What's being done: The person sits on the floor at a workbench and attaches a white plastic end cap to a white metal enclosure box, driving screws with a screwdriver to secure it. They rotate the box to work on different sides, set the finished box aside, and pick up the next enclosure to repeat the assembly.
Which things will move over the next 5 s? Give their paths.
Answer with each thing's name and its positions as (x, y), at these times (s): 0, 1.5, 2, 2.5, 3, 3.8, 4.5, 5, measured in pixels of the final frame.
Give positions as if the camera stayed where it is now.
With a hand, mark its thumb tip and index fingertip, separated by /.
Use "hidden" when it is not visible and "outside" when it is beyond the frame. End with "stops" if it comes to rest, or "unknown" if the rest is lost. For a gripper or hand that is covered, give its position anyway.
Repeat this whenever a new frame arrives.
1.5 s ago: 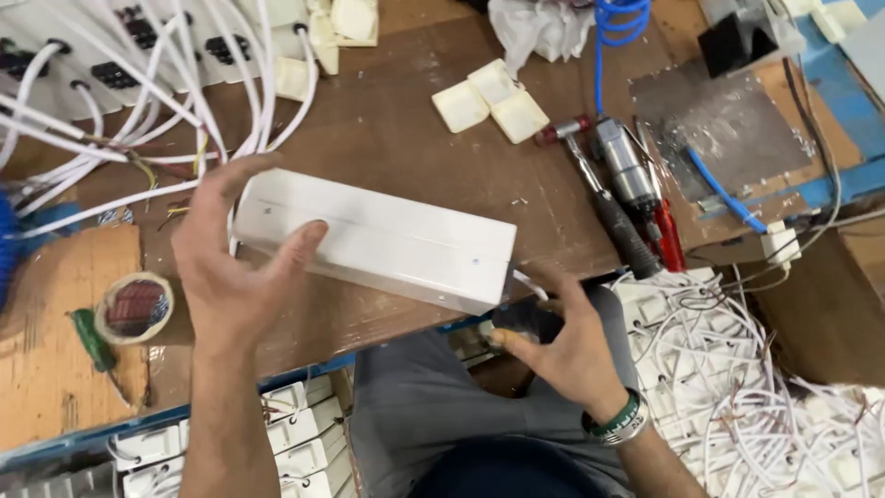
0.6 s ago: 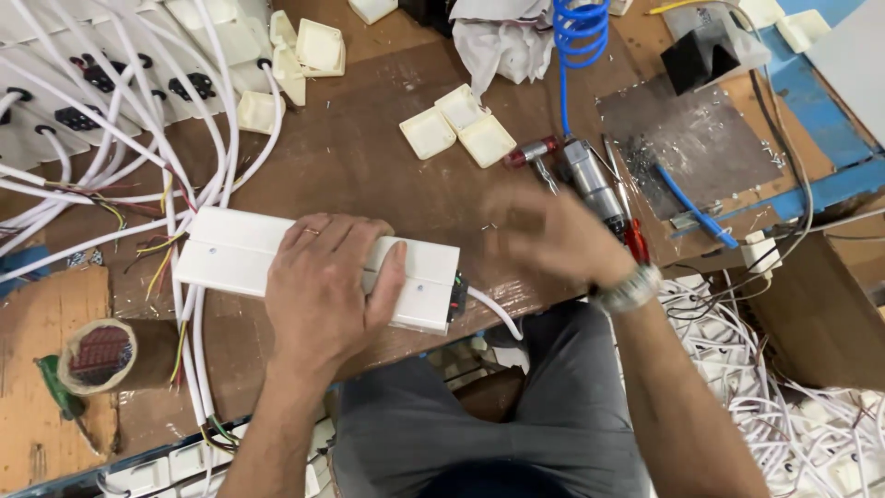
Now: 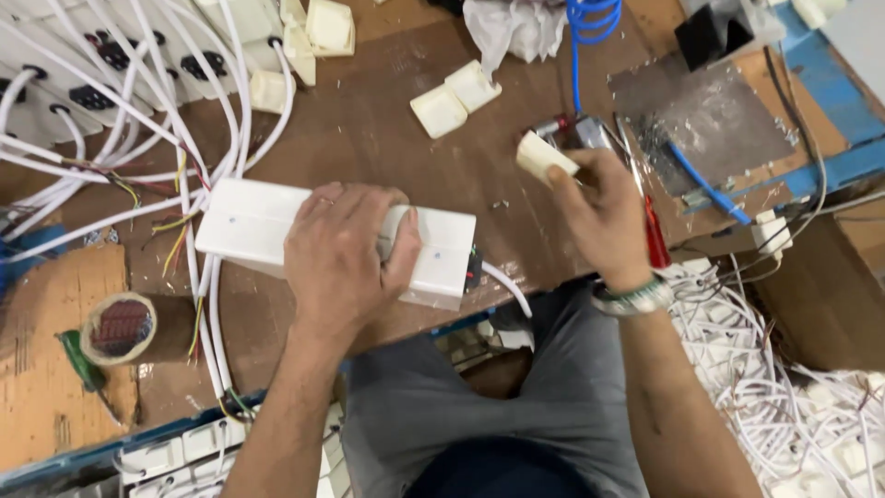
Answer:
white metal enclosure box: (336, 243) (315, 260) stops
white plastic end cap: (545, 158) (481, 403) (491, 382) (495, 390) (496, 386) (485, 370) (485, 369) (492, 370)
red-handled screwdriver: (647, 214) (647, 214) (647, 214) (633, 211) (728, 272) (598, 410) (599, 403) (597, 416)
small metal screw: hidden hidden (523, 344) hidden hidden (498, 332) (501, 330) (508, 332)
left hand: (409, 217)/(395, 206) (482, 371)/(497, 368) (513, 355)/(520, 349) (504, 351)/(514, 351) (503, 345)/(514, 344) (484, 328)/(493, 329) (485, 328)/(492, 324) (494, 330)/(503, 327)
right hand: (553, 174)/(562, 166) (517, 236)/(518, 229) (536, 348)/(535, 333) (632, 243)/(659, 234) (720, 316)/(685, 294) (619, 439)/(618, 417) (622, 437)/(624, 410) (629, 425)/(602, 442)

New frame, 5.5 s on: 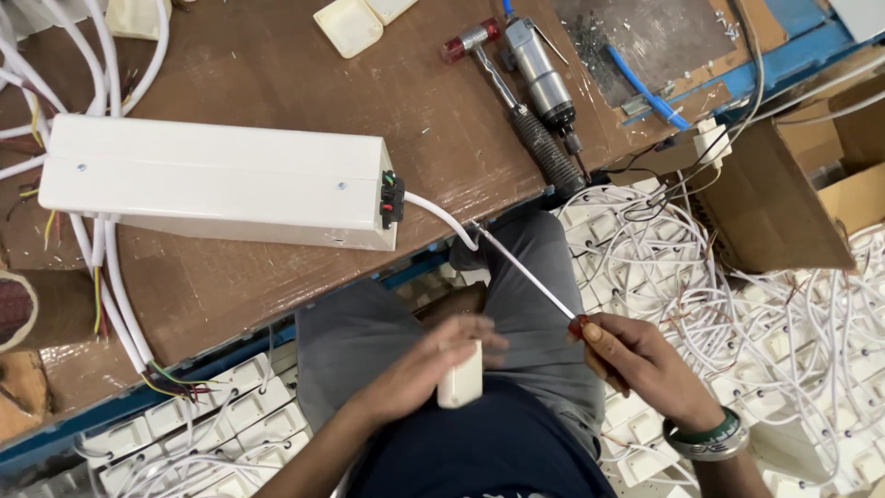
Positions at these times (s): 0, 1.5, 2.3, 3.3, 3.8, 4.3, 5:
white plastic end cap: (460, 376) (444, 319) (453, 327) (408, 207) (395, 211) stops
red-handled screwdriver: (560, 307) (605, 349) (603, 342) (557, 209) (544, 190) (537, 187) (528, 202)
small metal screw: (476, 224) (462, 299) (467, 303) (424, 181) (410, 184) (406, 183) (403, 188)
left hand: (464, 333)/(488, 317) (447, 368)/(452, 280) (450, 367)/(471, 291) (410, 256)/(433, 113) (391, 249)/(416, 122) (384, 247)/(415, 121) (101, 86)/(68, 113)
right hand: (594, 327)/(571, 344) (643, 392)/(631, 354) (644, 383)/(626, 342) (587, 237)/(586, 206) (578, 218)/(567, 182) (576, 213)/(563, 181) (567, 218)/(560, 208)

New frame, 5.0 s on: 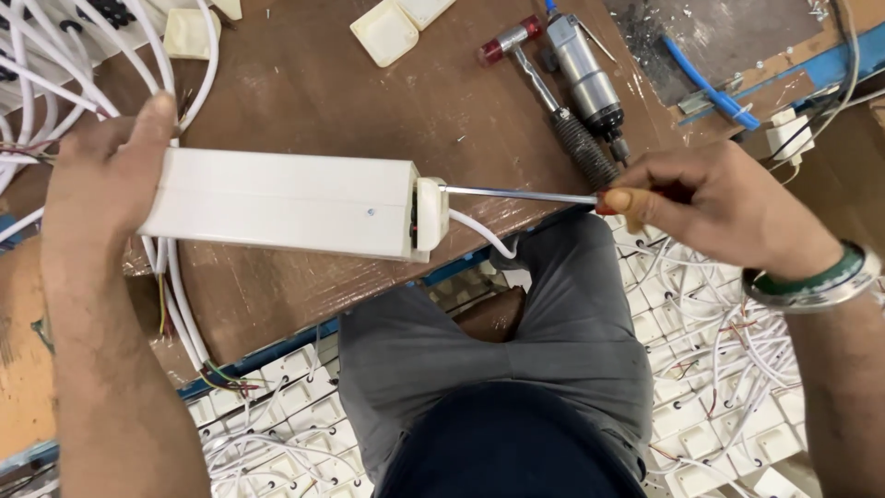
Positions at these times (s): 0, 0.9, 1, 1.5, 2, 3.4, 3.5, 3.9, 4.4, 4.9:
white metal enclosure box: (274, 205) (274, 205) (274, 205) (274, 205) (274, 205) (274, 205) (274, 205) (274, 205) (288, 213) (295, 212)
red-handled screwdriver: (574, 199) (573, 205) (572, 214) (574, 205) (573, 207) (581, 203) (580, 205) (614, 156) (454, 129) (508, 117)
left hand: (165, 105)/(141, 131) (182, 125)/(161, 144) (188, 127)/(166, 144) (188, 130)/(170, 142) (191, 130)/(170, 140) (192, 125)/(165, 139) (193, 125)/(167, 139) (189, 125)/(165, 136) (198, 127)/(166, 141) (181, 126)/(153, 137)
right hand: (619, 215)/(611, 203) (611, 224)/(611, 198) (613, 220)/(607, 234) (614, 223)/(604, 210) (608, 236)/(605, 198) (615, 221)/(619, 187) (620, 213)/(609, 224) (640, 195)/(642, 201) (473, 150)/(472, 139) (492, 160)/(519, 171)

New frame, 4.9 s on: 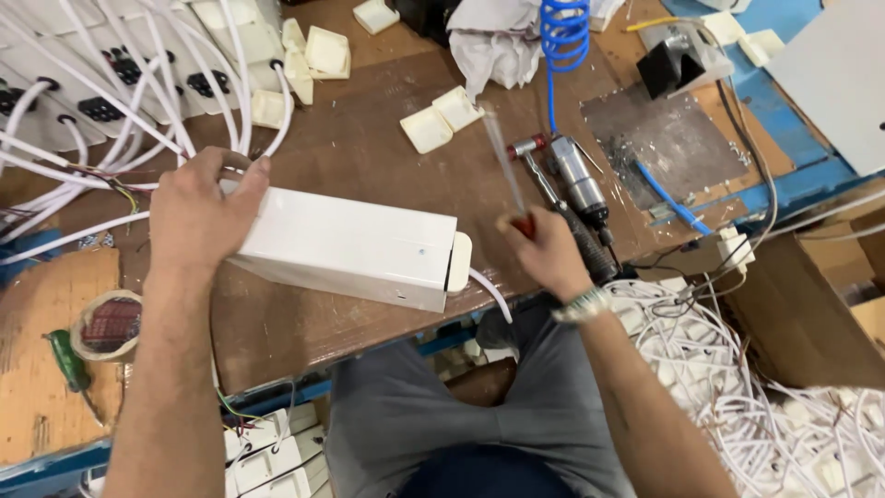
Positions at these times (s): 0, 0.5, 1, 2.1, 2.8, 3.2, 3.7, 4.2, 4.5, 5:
white metal enclosure box: (339, 245) (318, 253) stops
red-handled screwdriver: (514, 194) (589, 277) (583, 258) (603, 291) (638, 337) (570, 296) (545, 260) (556, 242) (556, 266) (549, 285)
small metal screw: hidden hidden (554, 297) (537, 353) (541, 362) (467, 347) (473, 312) (501, 281) (507, 296) (504, 324)
left hand: (265, 165)/(236, 171) (342, 318)/(309, 312) (395, 397)/(367, 384) (470, 460)/(436, 434) (470, 453)/(457, 433) (459, 437)/(457, 422) (416, 422)/(408, 412) (399, 402)/(396, 394) (447, 380)/(436, 366) (496, 348)/(490, 326)
right hand: (500, 225)/(520, 237) (559, 298)/(555, 299) (557, 289)/(553, 288) (569, 330)/(565, 327) (604, 334)/(604, 328) (535, 311)/(534, 312) (510, 294)/(506, 290) (525, 274)/(516, 270) (530, 293)/(520, 289) (523, 319)/(512, 315)

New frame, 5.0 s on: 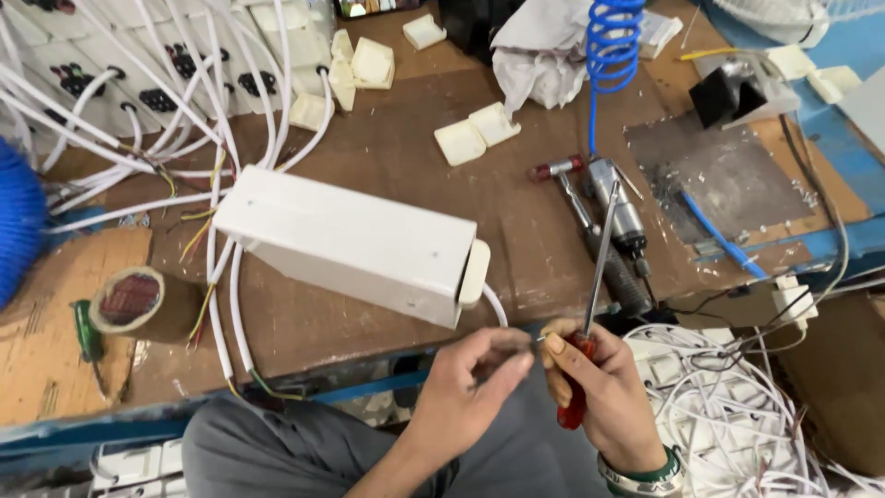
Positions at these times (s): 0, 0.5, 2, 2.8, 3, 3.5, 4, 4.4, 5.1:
white metal enclosure box: (346, 243) (346, 243) (346, 243) (346, 243) (346, 243) (363, 218) (387, 207) (373, 255) (365, 252)
red-handled screwdriver: (590, 307) (554, 300) (546, 378) (575, 398) (604, 375) (616, 357) (624, 345) (608, 356) (604, 369)
small metal screw: (541, 338) (505, 332) (462, 333) (467, 333) (512, 295) (534, 261) (562, 244) (533, 260) (519, 290)
left hand: (527, 366)/(523, 343) (496, 339)/(504, 337) (450, 330)/(459, 331) (480, 355)/(488, 353) (469, 349)/(460, 324) (430, 269)/(432, 171) (471, 177)/(436, 158) (464, 240)/(425, 224) (487, 298)/(493, 231)
right hand: (559, 340)/(547, 335) (518, 342)/(512, 335) (571, 415)/(556, 372) (604, 445)/(593, 399) (631, 428)/(623, 384) (636, 406)/(634, 372) (642, 402)/(637, 372) (629, 403)/(624, 374) (629, 410)/(629, 380)

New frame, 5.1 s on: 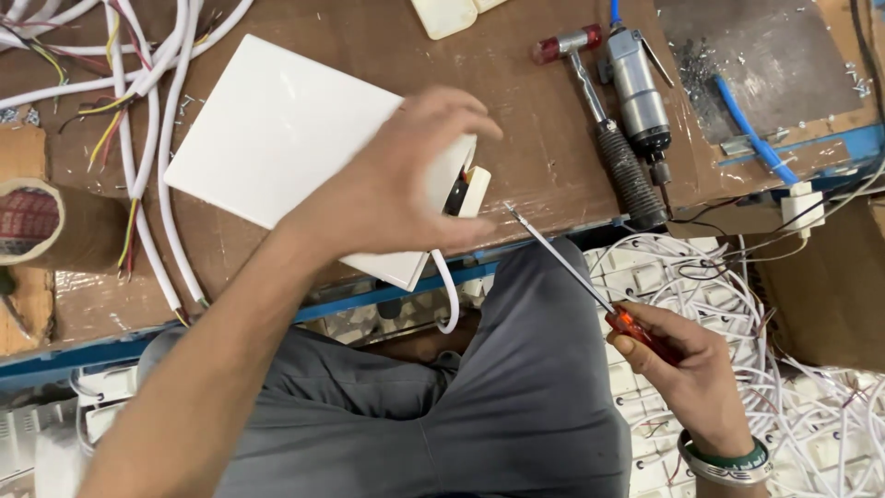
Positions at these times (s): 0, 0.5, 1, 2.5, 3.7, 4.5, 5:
red-handled screwdriver: (597, 297) (589, 286) (585, 290) (578, 279) (561, 264) stops
small metal screw: (509, 208) (500, 192) (499, 200) (467, 220) stops
left hand: (476, 227)/(488, 137) (412, 306)/(407, 192) (447, 256)/(452, 141) (439, 226)/(476, 170) (440, 226)/(476, 170) (318, 60)/(251, 25) (322, 64)/(255, 35)
right hand: (620, 342)/(623, 309) (613, 333)/(613, 306) (608, 336)/(609, 309) (609, 317)/(608, 283) (594, 297)/(591, 269) (603, 288)/(603, 284) (611, 281)/(611, 279)

